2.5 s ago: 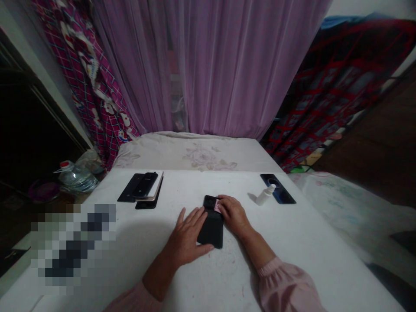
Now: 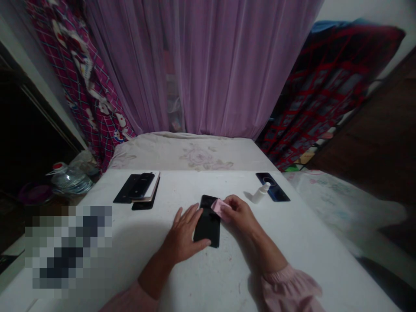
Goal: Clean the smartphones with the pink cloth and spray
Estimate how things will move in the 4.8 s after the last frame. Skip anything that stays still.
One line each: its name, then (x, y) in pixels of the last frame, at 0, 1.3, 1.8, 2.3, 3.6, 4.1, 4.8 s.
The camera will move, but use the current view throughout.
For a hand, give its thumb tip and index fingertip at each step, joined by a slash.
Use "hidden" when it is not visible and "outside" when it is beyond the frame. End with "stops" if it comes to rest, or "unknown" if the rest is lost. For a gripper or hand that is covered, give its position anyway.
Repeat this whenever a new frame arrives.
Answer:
small pink cloth: (220, 208) (206, 222) (205, 224) (206, 223) (214, 202) (217, 204) (217, 204)
left hand: (207, 240)/(204, 210) (194, 215)/(196, 216) (196, 218)/(198, 218) (198, 220)/(198, 219) (212, 238)/(207, 213) (214, 242)/(207, 212) (213, 247)/(207, 212)
right hand: (220, 205)/(223, 205) (215, 211)/(210, 213) (212, 220)/(203, 220) (211, 219)/(208, 216) (216, 204)/(212, 202) (219, 203)/(213, 202) (219, 203)/(214, 202)

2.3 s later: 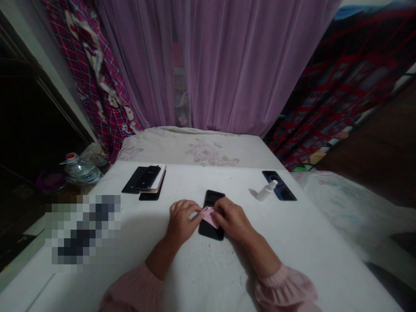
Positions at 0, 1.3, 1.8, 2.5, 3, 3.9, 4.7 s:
small pink cloth: (209, 217) (218, 197) (221, 199) (221, 199) (220, 207) (221, 198) (222, 198)
left hand: (201, 214)/(202, 213) (215, 231)/(211, 208) (217, 235)/(211, 207) (216, 240)/(211, 207) stops
right hand: (215, 213)/(212, 210) (220, 199)/(216, 197) (223, 198)/(217, 197) (224, 198)/(218, 197) (224, 207)/(218, 209) (224, 197)/(220, 199) (225, 197)/(221, 197)

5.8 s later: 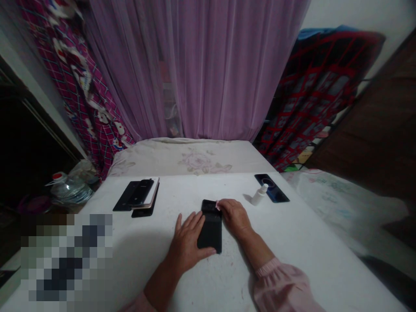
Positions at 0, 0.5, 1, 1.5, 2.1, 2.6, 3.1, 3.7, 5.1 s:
small pink cloth: (218, 206) (219, 210) (217, 208) (218, 213) (217, 214) (217, 207) (216, 208) (217, 216) (215, 206)
black smartphone: hidden (210, 228) (211, 227) (211, 227) (211, 227) (211, 226) (211, 225) (210, 222) (209, 214)
right hand: (221, 206)/(216, 207) (222, 209)/(216, 209) (221, 207)/(215, 208) (221, 212)/(216, 214) (221, 214)/(217, 218) (219, 206)/(216, 207) (217, 207)/(215, 209) (217, 216)/(218, 220) (217, 206)/(216, 210)

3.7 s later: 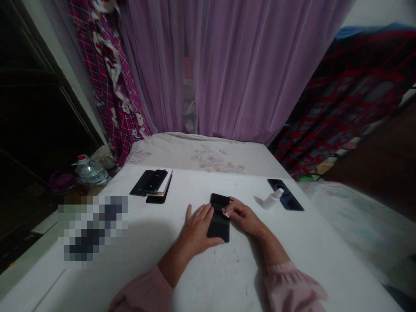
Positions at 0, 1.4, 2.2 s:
small pink cloth: (226, 212) (225, 203) (225, 196)
left hand: (224, 242)/(216, 208) (221, 231)/(215, 202) (221, 230)/(215, 202)
right hand: (227, 212)/(227, 216) (227, 203)/(226, 207) (227, 198)/(224, 198)

